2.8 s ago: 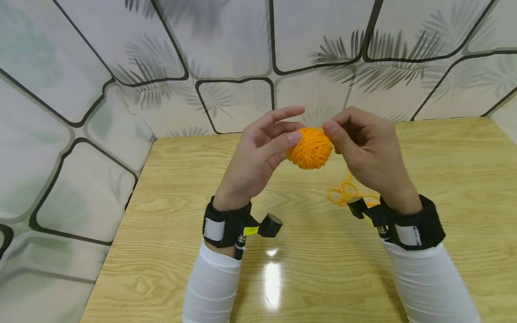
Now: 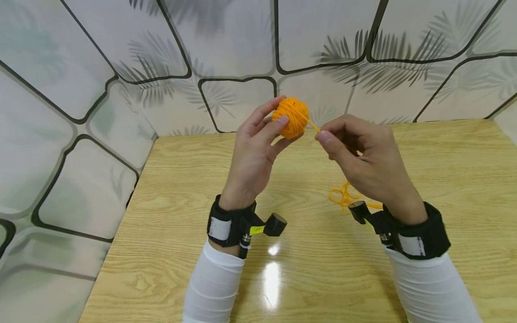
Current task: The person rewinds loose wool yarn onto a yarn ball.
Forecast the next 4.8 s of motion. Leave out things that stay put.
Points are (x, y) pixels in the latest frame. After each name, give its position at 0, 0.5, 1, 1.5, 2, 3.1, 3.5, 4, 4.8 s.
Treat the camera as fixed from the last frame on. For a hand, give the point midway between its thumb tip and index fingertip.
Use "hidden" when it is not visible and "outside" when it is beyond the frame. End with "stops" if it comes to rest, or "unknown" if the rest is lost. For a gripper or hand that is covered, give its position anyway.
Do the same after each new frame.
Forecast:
orange yarn ball: (291, 118) (294, 121) (302, 126) (305, 121) (297, 124) (294, 116) (290, 113) (318, 142) (315, 129)
left hand: (285, 108) (289, 110) (296, 118) (295, 122) (300, 123) (292, 116) (293, 114) (320, 143) (308, 133)
right hand: (321, 141) (318, 140) (322, 135) (315, 142) (321, 148) (316, 148) (314, 157) (345, 136) (322, 146)

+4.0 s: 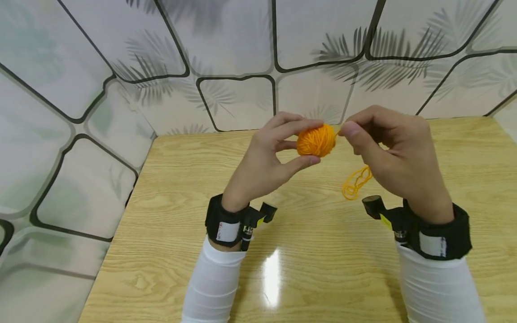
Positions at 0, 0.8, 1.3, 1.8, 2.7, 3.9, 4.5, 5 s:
orange yarn ball: (316, 141) (313, 127) (304, 140) (310, 142) (310, 147) (296, 125) (293, 126) (304, 127)
left hand: (318, 142) (305, 132) (306, 132) (316, 142) (316, 142) (289, 123) (292, 118) (299, 122)
right hand: (343, 134) (320, 145) (321, 145) (325, 137) (328, 135) (322, 142) stops

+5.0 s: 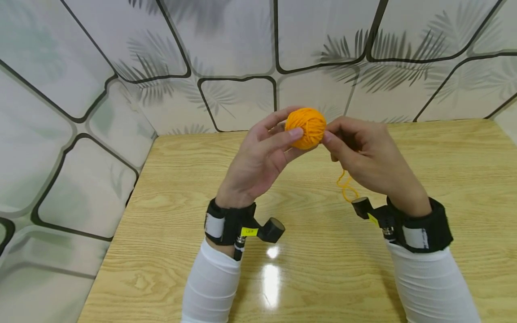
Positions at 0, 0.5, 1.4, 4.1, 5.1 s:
orange yarn ball: (305, 128) (294, 124) (325, 163) (298, 115) (326, 147)
left hand: (300, 123) (291, 125) (323, 154) (297, 115) (321, 142)
right hand: (323, 142) (311, 152) (338, 133) (310, 159) (335, 133)

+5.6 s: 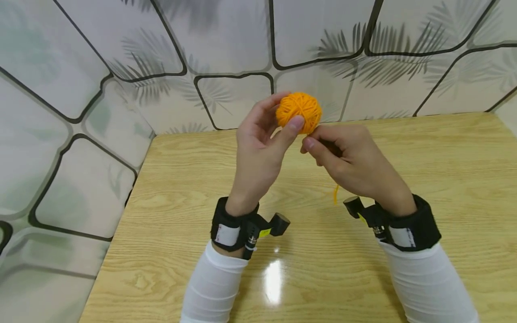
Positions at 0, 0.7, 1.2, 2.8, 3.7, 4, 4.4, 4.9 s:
orange yarn ball: (299, 113) (328, 150) (313, 116) (307, 115) (324, 144) (321, 139) (313, 129) (310, 126)
left hand: (294, 109) (325, 141) (303, 112) (297, 109) (320, 138) (317, 134) (303, 122) (301, 119)
right hand: (308, 152) (345, 122) (318, 133) (313, 150) (340, 129) (334, 119) (334, 108) (326, 114)

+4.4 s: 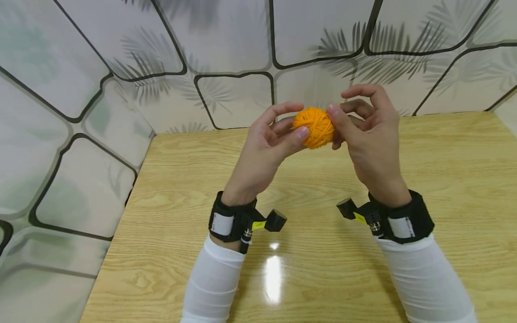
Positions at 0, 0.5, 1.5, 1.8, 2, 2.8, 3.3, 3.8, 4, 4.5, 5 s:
orange yarn ball: (313, 127) (311, 125) (311, 127) (307, 130) (302, 135) (290, 134) (291, 134) (287, 133) (284, 132) (284, 151) (281, 161)
left hand: (303, 121) (302, 118) (301, 128) (300, 130) (297, 133) (285, 131) (285, 128) (283, 126) (283, 126) (285, 144) (283, 155)
right hand: (334, 106) (326, 113) (314, 123) (312, 121) (309, 120) (296, 139) (296, 142) (294, 150) (295, 143) (290, 147) (284, 159)

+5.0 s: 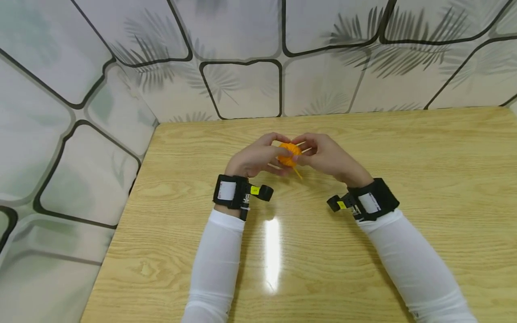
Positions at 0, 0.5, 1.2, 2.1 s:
left hand: (291, 148) (287, 156) (279, 158) (280, 157)

